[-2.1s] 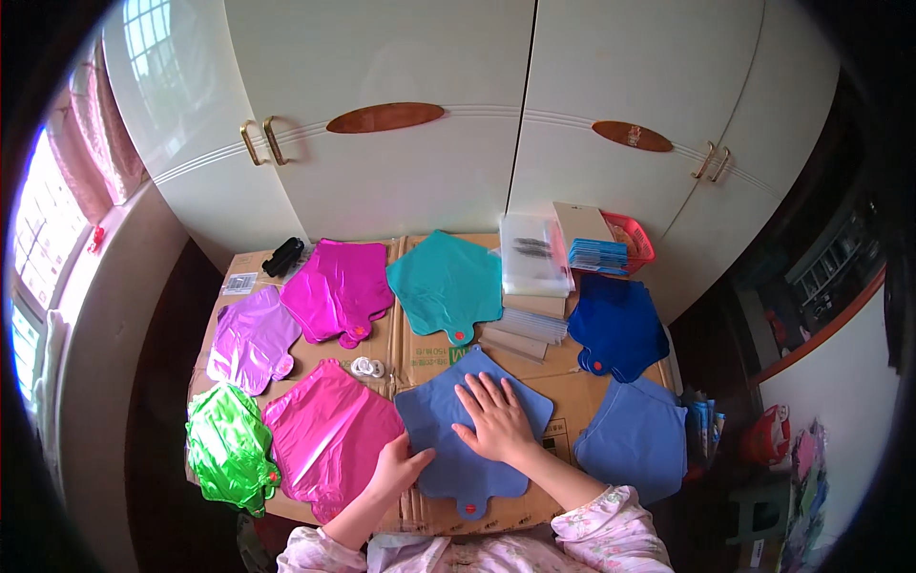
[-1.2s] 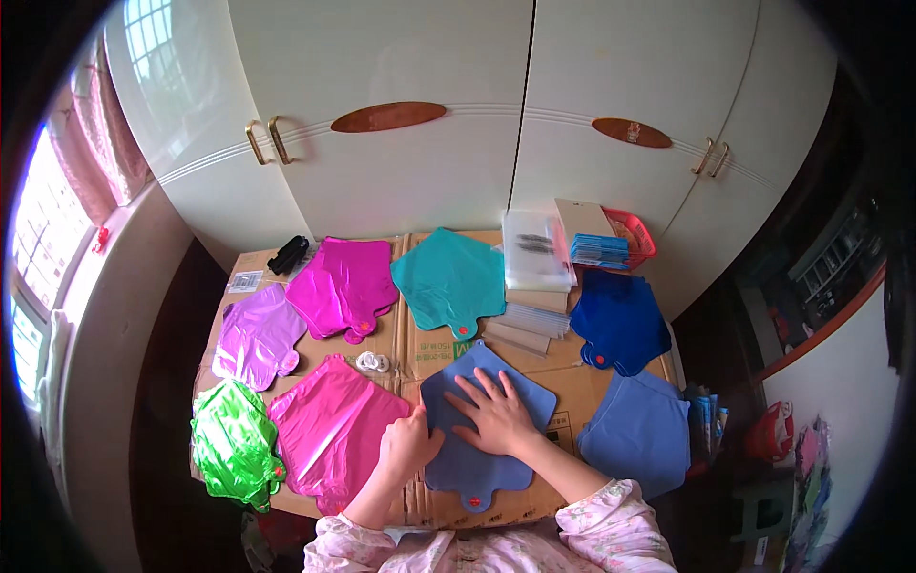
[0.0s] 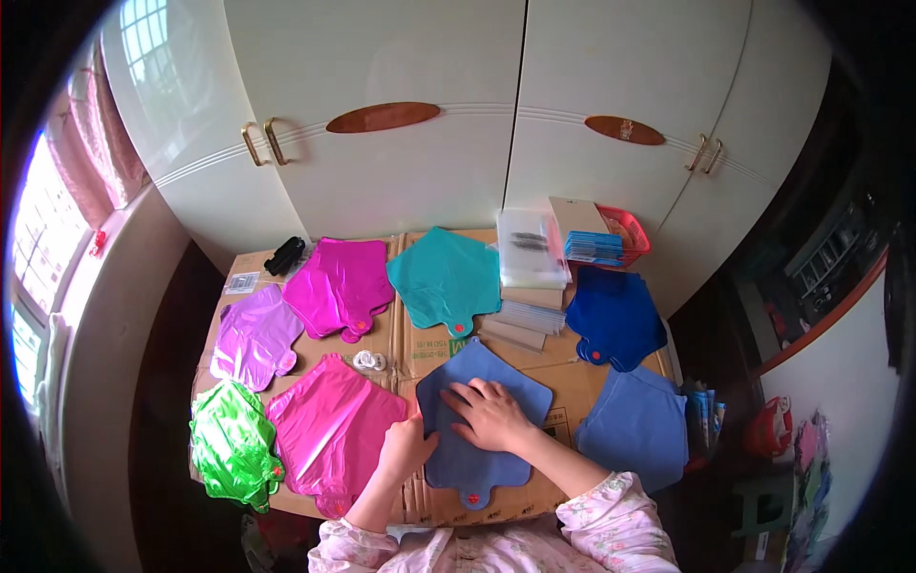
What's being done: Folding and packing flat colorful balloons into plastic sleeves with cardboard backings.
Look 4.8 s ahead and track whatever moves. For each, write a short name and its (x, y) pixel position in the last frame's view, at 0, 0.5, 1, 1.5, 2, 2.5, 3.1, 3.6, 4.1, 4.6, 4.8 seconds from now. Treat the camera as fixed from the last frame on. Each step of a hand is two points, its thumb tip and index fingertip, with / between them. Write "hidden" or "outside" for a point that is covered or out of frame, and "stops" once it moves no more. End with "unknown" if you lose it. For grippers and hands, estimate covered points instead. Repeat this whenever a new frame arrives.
left hand: (439, 435)/(421, 427) (439, 415)/(427, 413) (467, 424)/(458, 419) (467, 438)/(465, 421) (453, 440)/(460, 394) (454, 438)/(463, 394) (448, 409)/(452, 373) (448, 438)/(454, 378) (457, 481)/(462, 401) (462, 454)/(450, 385) (458, 437)/(446, 373)
right hand: (457, 425)/(446, 394) (455, 423)/(446, 390) (461, 418)/(451, 388) (469, 396)/(477, 392) (476, 393)/(481, 392) (477, 389)/(484, 382) (465, 432)/(471, 401) (462, 447)/(472, 399) (464, 472)/(474, 400) (466, 483)/(475, 403) (465, 483)/(474, 403)

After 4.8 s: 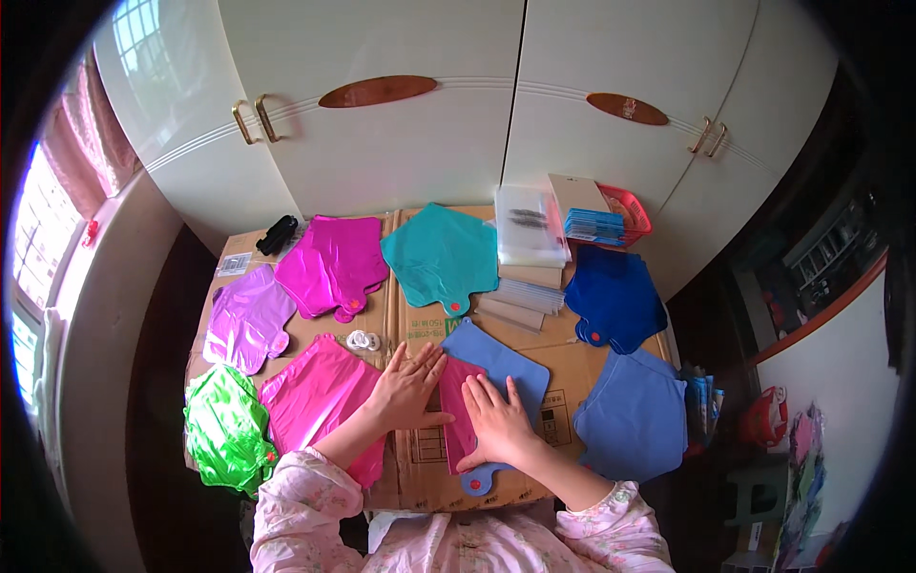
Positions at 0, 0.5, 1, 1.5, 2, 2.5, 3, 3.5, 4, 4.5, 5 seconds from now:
stack of flat foil balloons with blue and pink outer faces: (487, 404) (489, 413) (488, 412) (488, 412) (488, 412) (490, 414) (487, 412) (489, 413) (488, 412) (470, 414) (468, 411)
left hand: (454, 420)/(441, 353) (455, 450)/(446, 372) (432, 419)/(440, 375) (427, 439)/(440, 423) (434, 398)/(434, 370) (450, 416)/(442, 370) (463, 454)/(479, 396) (469, 466)/(483, 399) (470, 469)/(484, 403) (470, 469)/(481, 403) (465, 470)/(466, 408)
right hand: (461, 467)/(470, 385) (462, 473)/(459, 416) (459, 473)/(453, 447) (458, 475)/(451, 445) (457, 476)/(451, 445) (457, 488)/(451, 442) (491, 410)/(491, 395) (495, 379)/(508, 353) (518, 382)/(527, 377) (504, 426)/(509, 404) (471, 446)/(481, 410)

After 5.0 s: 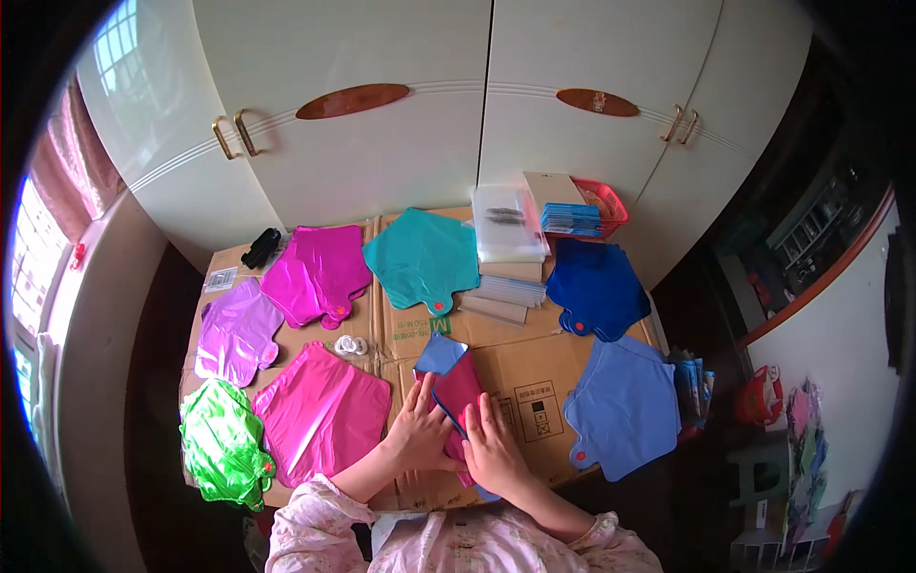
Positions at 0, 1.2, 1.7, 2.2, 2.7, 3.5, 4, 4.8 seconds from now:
left hand: (461, 467)/(456, 406) (463, 467)/(461, 393) (457, 467)/(447, 408) (448, 393)/(438, 391) (437, 392)/(431, 389) (437, 394)/(432, 388) (456, 403)/(472, 381) (463, 407)/(463, 349)
right hand: (464, 442)/(470, 406) (503, 411)/(516, 401) (465, 432)/(464, 399) (462, 431)/(464, 400) (462, 435)/(462, 409) (460, 436)/(462, 410) (459, 436)/(462, 408) (468, 464)/(468, 437)

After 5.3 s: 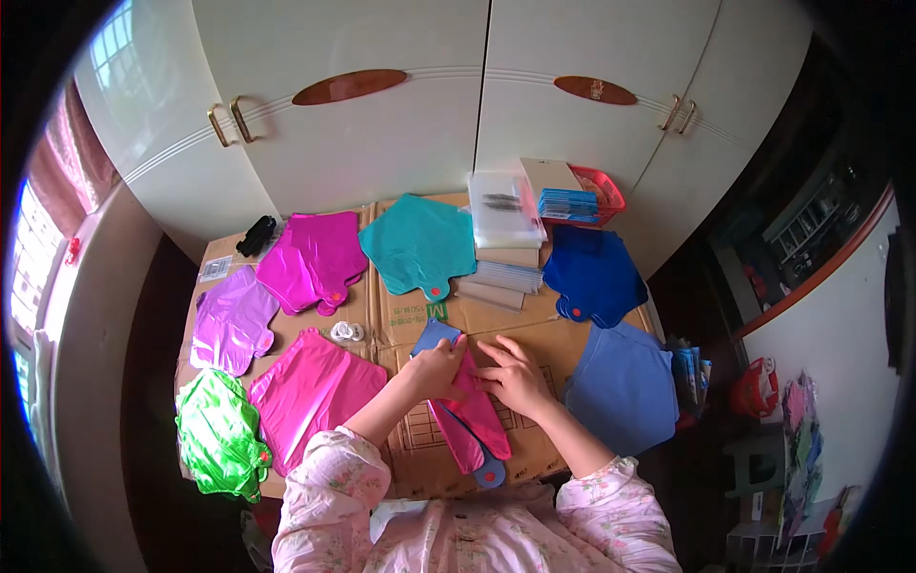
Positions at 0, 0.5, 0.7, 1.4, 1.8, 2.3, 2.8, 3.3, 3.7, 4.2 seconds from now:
left hand: (461, 402)/(459, 334) (463, 405)/(459, 335) (463, 405)/(459, 335) (464, 397)/(456, 332) (438, 377)/(400, 330) (443, 406)/(414, 365) (442, 408)/(422, 403) (443, 407)/(422, 405) (437, 402)/(415, 378) (475, 411)/(473, 373)
right hand: (482, 385)/(476, 371) (498, 438)/(486, 401) (504, 448)/(490, 410) (464, 418)/(463, 408) (471, 427)/(463, 412) (460, 434)/(456, 416) (461, 430)/(453, 417) (463, 427)/(461, 414) stops

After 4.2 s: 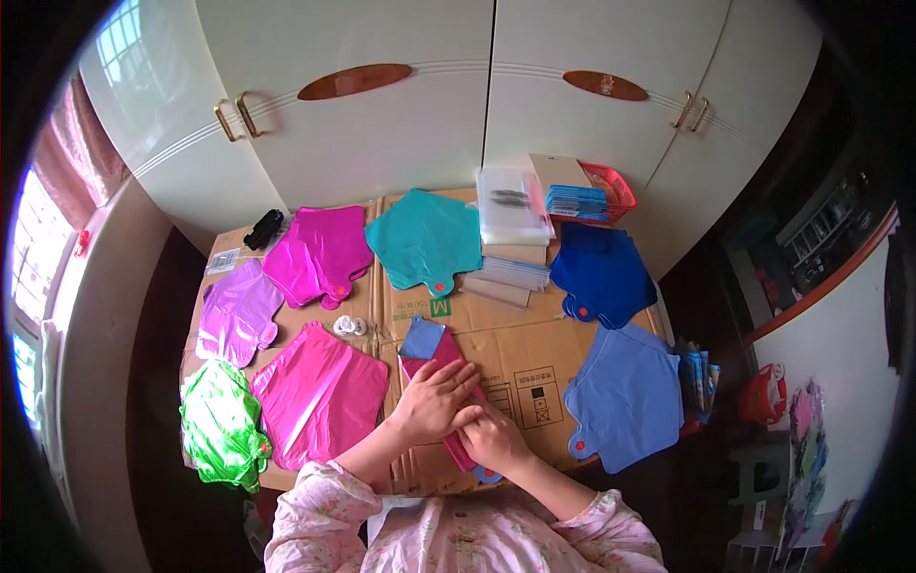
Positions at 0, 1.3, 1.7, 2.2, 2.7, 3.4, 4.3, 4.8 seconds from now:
stack of flat foil balloons with blue and pink outer faces: (449, 395) (448, 395) (446, 394) (446, 394) (449, 394) (454, 402) (460, 417) (458, 417)
left hand: (476, 410)/(476, 372) (450, 367)/(445, 331) (437, 362)/(437, 327) (437, 403)/(402, 358) (440, 408)/(417, 405) (438, 411)/(428, 404) (432, 420)/(437, 412) (431, 419)/(431, 413)

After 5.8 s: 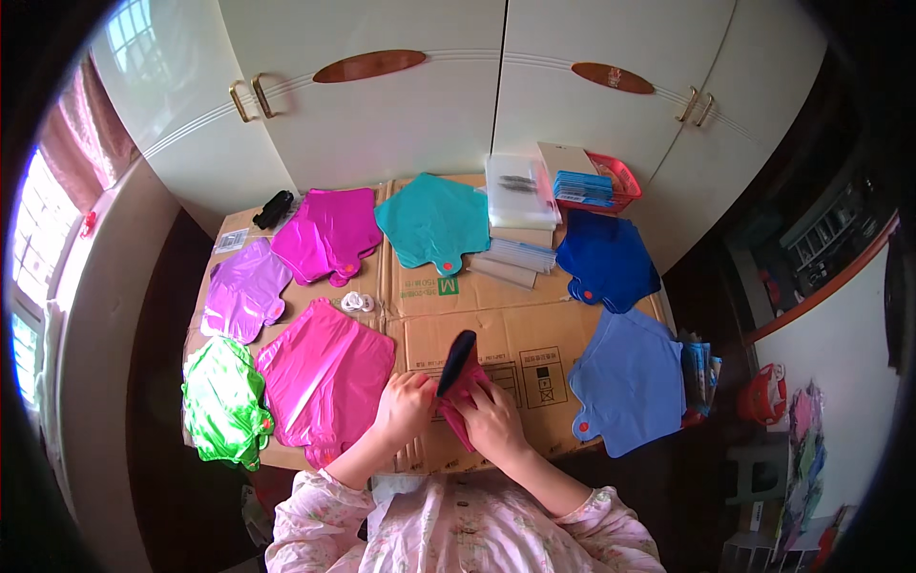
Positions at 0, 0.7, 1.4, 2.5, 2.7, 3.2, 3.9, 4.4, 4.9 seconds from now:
stack of flat foil balloons with blue and pink outer faces: (461, 387) (462, 388) (465, 399) (480, 419) stops
left hand: (435, 398)/(433, 389) (439, 399)/(440, 390) (436, 404)/(450, 384) (438, 416)/(452, 385) (437, 418)/(453, 384) (438, 417)/(451, 384) (434, 424)/(447, 392) stops
right hand: (460, 409)/(453, 393) (464, 410)/(459, 393) (460, 406)/(471, 374) (475, 444)/(477, 402) (490, 439)/(476, 415) (486, 379)/(476, 370) (460, 412)/(453, 375) (467, 418)/(457, 370) (460, 433)/(459, 368)

